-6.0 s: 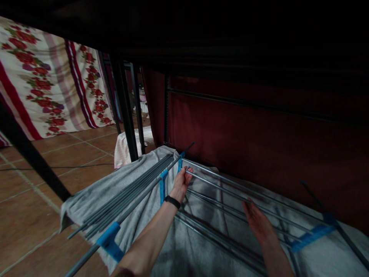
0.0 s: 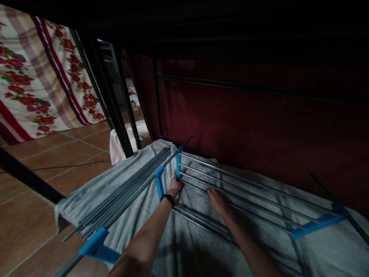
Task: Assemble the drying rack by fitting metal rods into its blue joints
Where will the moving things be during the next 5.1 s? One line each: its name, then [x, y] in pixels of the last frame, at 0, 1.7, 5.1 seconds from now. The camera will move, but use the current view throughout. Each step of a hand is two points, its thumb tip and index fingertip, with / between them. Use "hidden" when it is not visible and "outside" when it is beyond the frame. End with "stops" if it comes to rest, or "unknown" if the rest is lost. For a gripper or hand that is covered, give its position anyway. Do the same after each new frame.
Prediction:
left hand: [182, 186]/[182, 175] [181, 189]/[182, 180] [182, 184]/[182, 183]

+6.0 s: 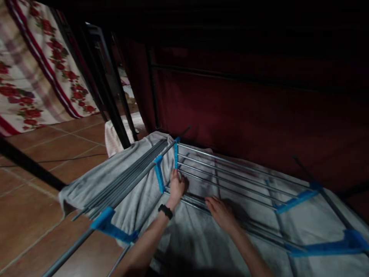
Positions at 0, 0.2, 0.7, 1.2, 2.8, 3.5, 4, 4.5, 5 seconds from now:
left hand: [183, 179]/[182, 171] [182, 195]/[185, 185] [165, 200]/[161, 198] [162, 199]/[163, 190] [163, 196]/[165, 196] unknown
right hand: [207, 202]/[203, 202] [202, 208]/[199, 203] [201, 206]/[198, 204] [201, 219]/[193, 210] [197, 210]/[193, 207] [195, 219]/[188, 211] [201, 209]/[197, 209] [202, 214]/[195, 204] [206, 214]/[199, 203]

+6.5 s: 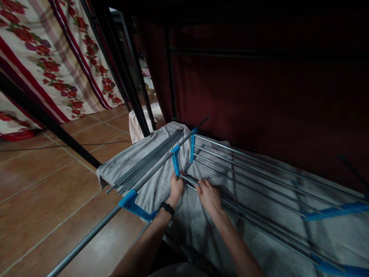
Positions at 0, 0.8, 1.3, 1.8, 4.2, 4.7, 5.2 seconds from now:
right hand: [198, 186]/[198, 185] [197, 186]/[198, 187] [198, 186]/[198, 187] [197, 186]/[197, 188] [231, 201]/[237, 206] [231, 204]/[233, 203] [268, 222]/[263, 222]

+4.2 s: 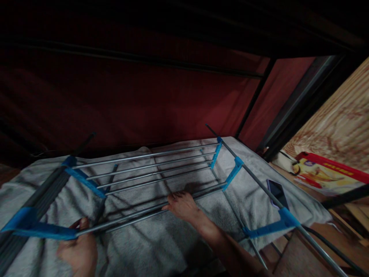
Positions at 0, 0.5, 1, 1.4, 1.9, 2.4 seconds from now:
silver metal rod: [167, 205] [166, 204] [171, 204] [174, 200] stops
right hand: [163, 206]/[171, 204] [165, 207]/[168, 204] [194, 195]/[193, 197] [193, 193]/[194, 195] stops

